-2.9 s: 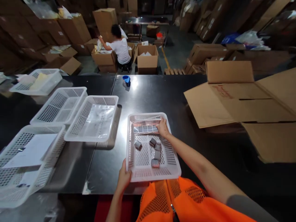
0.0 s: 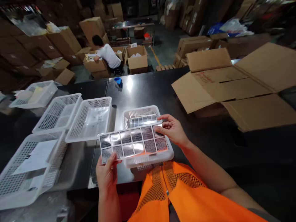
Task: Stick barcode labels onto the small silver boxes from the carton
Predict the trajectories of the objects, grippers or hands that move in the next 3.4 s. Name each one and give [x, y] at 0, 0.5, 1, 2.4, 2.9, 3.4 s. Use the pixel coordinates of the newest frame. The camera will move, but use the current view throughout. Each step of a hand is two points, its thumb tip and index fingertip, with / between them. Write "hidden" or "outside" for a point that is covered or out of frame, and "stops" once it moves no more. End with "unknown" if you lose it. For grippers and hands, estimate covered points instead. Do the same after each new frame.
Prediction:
glossy sheet of dark labels: [133, 143] [111, 152] [126, 154] [123, 149] stops
small silver box: [153, 144] [153, 144] [153, 144] [149, 146] [143, 146] [143, 153]
left hand: [116, 152]/[110, 152] [102, 162]/[97, 163] [119, 159]/[109, 157] [146, 148]/[140, 142] [136, 148]/[138, 139] [145, 152]/[138, 139]
right hand: [154, 129]/[156, 120] [152, 132]/[153, 126] [149, 136]/[149, 127] [151, 140]/[145, 140] [144, 155]/[147, 143] [144, 157]/[141, 143]

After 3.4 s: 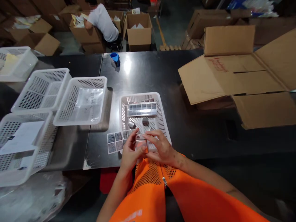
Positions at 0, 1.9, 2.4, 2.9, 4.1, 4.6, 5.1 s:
glossy sheet of dark labels: [121, 141] hidden hidden [149, 147] [161, 160] [158, 147] [171, 148]
small silver box: [141, 143] hidden hidden [143, 138] [155, 136] [150, 134] [154, 138]
right hand: [144, 150]/[143, 137] [154, 129]/[159, 133] unknown

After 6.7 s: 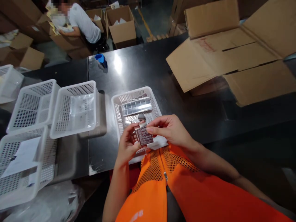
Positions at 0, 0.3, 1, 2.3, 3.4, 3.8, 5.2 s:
small silver box: [144, 136] [144, 136] [144, 136] [142, 134] [131, 135] [135, 135] [140, 132]
small silver box: hidden hidden hidden hidden [148, 135] [147, 135] [130, 132]
left hand: [147, 145]/[137, 125] [147, 144]/[138, 125] [147, 145]/[137, 125] [147, 143]/[136, 125] [132, 135]/[129, 132] [137, 134]/[134, 132] [133, 131]/[141, 139]
right hand: [145, 132]/[147, 128] [145, 132]/[147, 128] [144, 132]/[146, 128] [143, 129]/[145, 122] [153, 132]/[143, 126] [149, 135]/[144, 134] [137, 132]/[148, 132]

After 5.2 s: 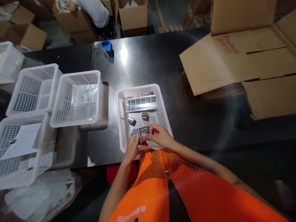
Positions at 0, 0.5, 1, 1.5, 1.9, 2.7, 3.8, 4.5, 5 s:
small silver box: [144, 134] [145, 136] [155, 130] [162, 131] [168, 109] [177, 133] [173, 139] [176, 140] [176, 141]
small silver box: [134, 132] [134, 132] [134, 132] [134, 125] [134, 118] [155, 139] [154, 142] stops
left hand: [138, 133]/[144, 141] [140, 134]/[147, 140] [129, 126]/[133, 120] [139, 133]/[139, 133] [139, 123]/[131, 110] [165, 146]/[158, 124] [162, 148]/[158, 128] [163, 148]/[162, 130] [163, 150]/[161, 129]
right hand: [143, 134]/[153, 135] [142, 145]/[150, 130] [153, 134]/[158, 125] [158, 134]/[162, 126] [165, 113]/[164, 104] [174, 147]/[179, 120] [168, 148]/[172, 124] [170, 149]/[175, 126] [169, 151]/[175, 128]

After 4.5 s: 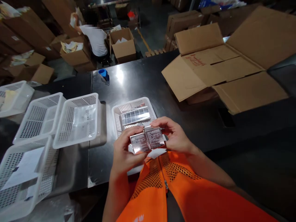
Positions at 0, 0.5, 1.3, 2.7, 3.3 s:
left hand: [148, 147]/[142, 131] [147, 148]/[141, 130] [147, 148]/[142, 130] [148, 148]/[143, 130] [152, 152]/[143, 134]

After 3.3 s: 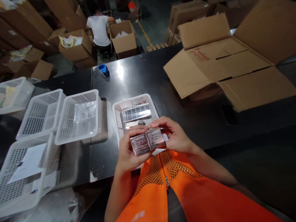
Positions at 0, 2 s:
small silver box: [155, 138] [114, 126]
small silver box: [140, 144] [103, 134]
left hand: [154, 151]/[144, 132] [109, 130]/[95, 121]
right hand: [151, 147]/[152, 129] [134, 156]/[127, 137]

